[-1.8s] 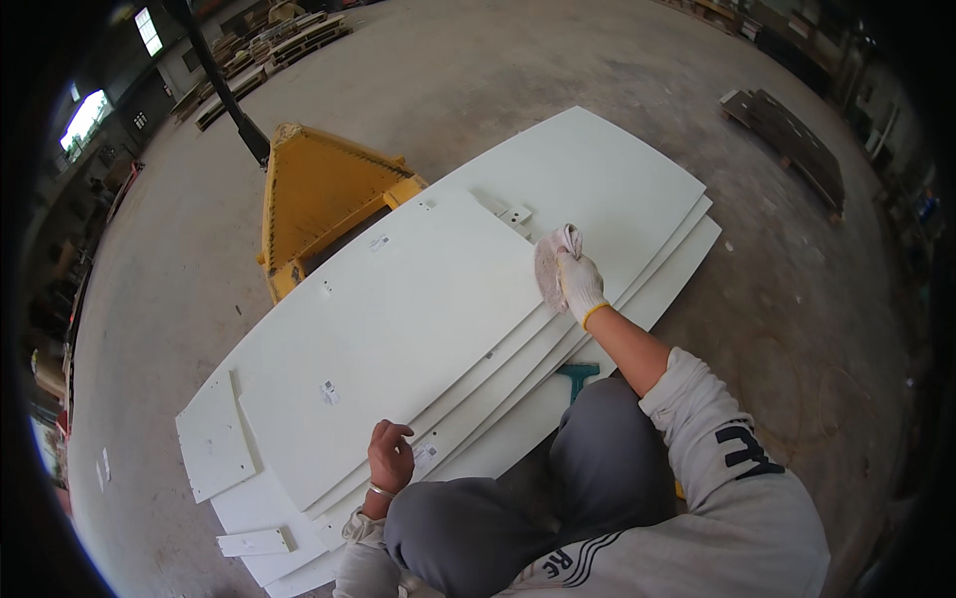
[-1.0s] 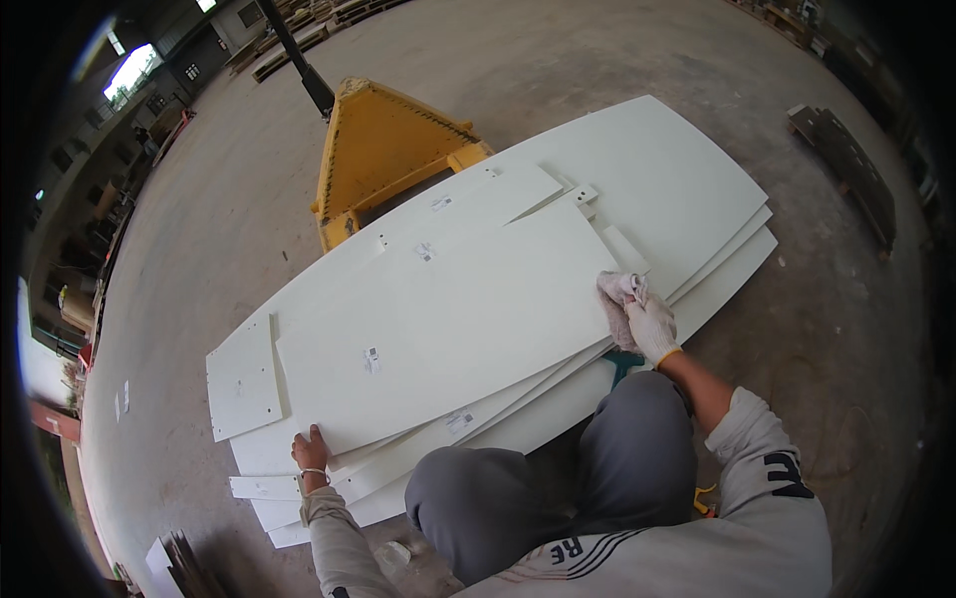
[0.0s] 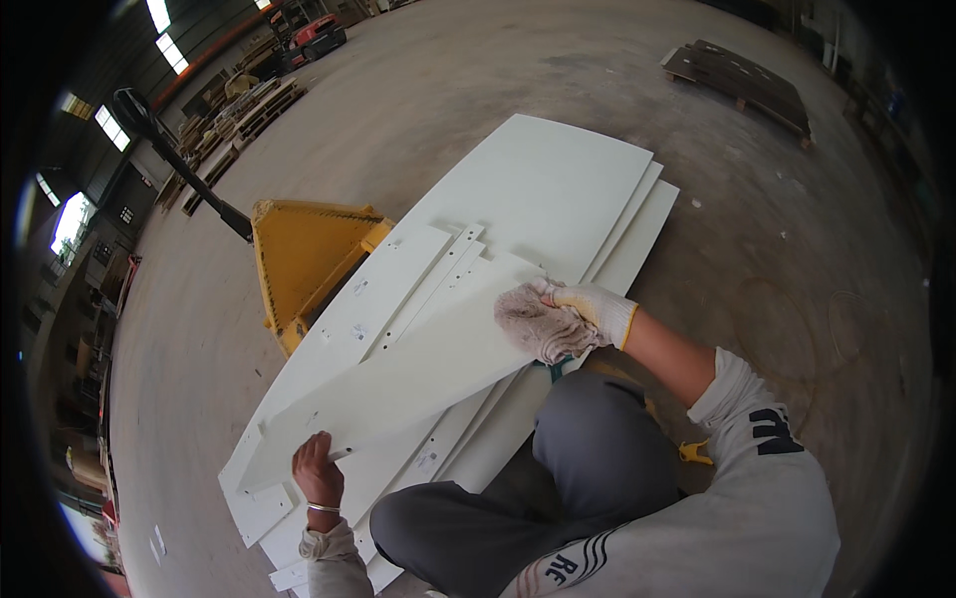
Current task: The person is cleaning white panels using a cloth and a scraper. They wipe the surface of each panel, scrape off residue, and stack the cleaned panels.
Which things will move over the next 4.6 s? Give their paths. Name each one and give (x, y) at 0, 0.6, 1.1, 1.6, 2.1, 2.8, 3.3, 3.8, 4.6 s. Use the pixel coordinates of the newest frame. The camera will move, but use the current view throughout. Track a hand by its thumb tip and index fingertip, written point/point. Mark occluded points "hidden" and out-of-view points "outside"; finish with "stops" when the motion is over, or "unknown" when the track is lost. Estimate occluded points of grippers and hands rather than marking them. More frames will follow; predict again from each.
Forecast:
large white rectangular panel: (403, 374) (390, 319) (424, 334) (415, 357) (401, 365) (421, 399) stops
pinkish cleaning cloth: (538, 321) (570, 245) (590, 356) (593, 347) (615, 283) (516, 311) (503, 281) (481, 266) (443, 250)
left hand: (323, 453)/(326, 436) (278, 336)/(272, 318) (333, 299)/(330, 311) (336, 341)/(332, 328) (405, 410)/(389, 382) (407, 412)/(388, 386) (411, 416)/(396, 394) (409, 420)/(393, 397) (404, 440)/(382, 415)
right hand: (540, 294)/(526, 302) (603, 237)/(577, 234) (611, 338)/(592, 337) (620, 328)/(602, 323) (615, 305)/(615, 282) (517, 345)/(514, 317) (492, 308)/(497, 280) (478, 291)/(482, 267) (436, 269)/(435, 250)

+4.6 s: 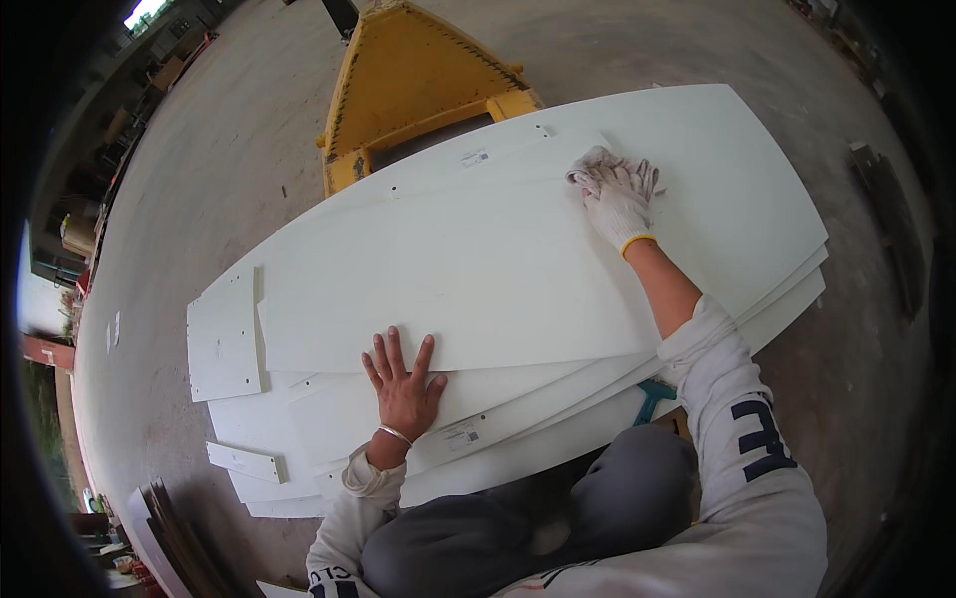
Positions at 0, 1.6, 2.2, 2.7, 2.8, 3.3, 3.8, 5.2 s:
pinkish cleaning cloth: (609, 175) (679, 260) (676, 259) (599, 257) stops
teal hand scraper: (651, 398) (651, 398) (651, 398) (651, 398) (651, 398) (672, 403) (718, 358) (421, 432)
left hand: (440, 377)/(428, 337) (332, 453)/(313, 438) (407, 472)/(395, 444) (449, 457)/(458, 424) (460, 449)/(477, 420) (562, 403)/(593, 372) (539, 434)/(570, 409) (370, 471)/(350, 446)
right hand: (588, 192)/(596, 167) (690, 290)/(689, 256) (681, 289)/(681, 253) (694, 389)/(713, 361) (666, 416)/(695, 386) (662, 422)/(689, 391) (719, 382)/(727, 341) (477, 412)/(447, 409)

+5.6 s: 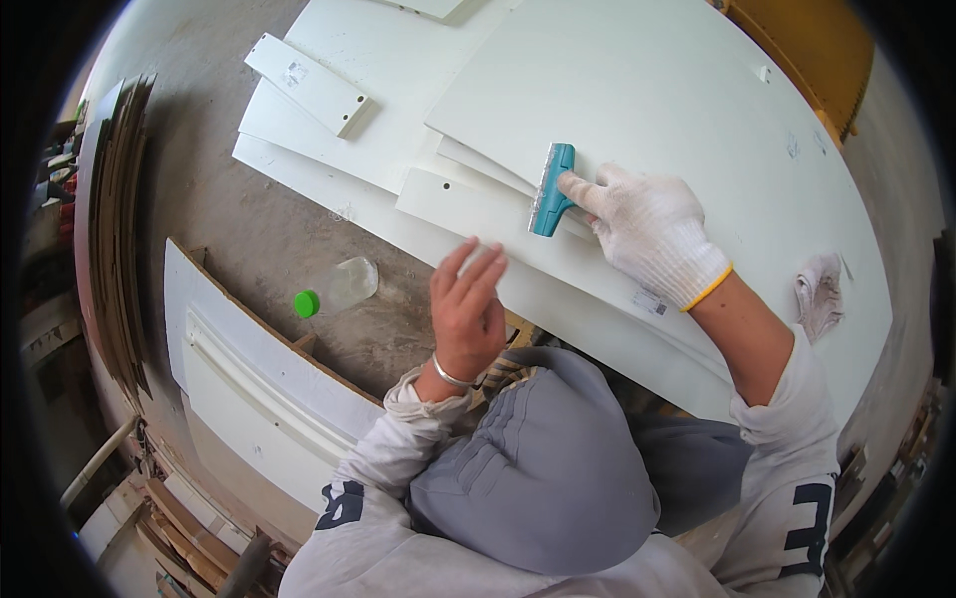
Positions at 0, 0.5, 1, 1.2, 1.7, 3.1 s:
teal hand scraper: (554, 191) (451, 129) (355, 135) (356, 238) (713, 350) (769, 408)
left hand: (486, 293)/(508, 261) (626, 306)/(652, 286) (648, 314)/(664, 268) (635, 311)/(651, 257) (567, 288)/(605, 260) (476, 123)/(461, 78)
right hand: (604, 216)/(574, 181) (502, 142)/(482, 127) (412, 161)/(388, 144) (402, 268)/(382, 240) (717, 387)/(720, 347) (753, 433)/(764, 402)

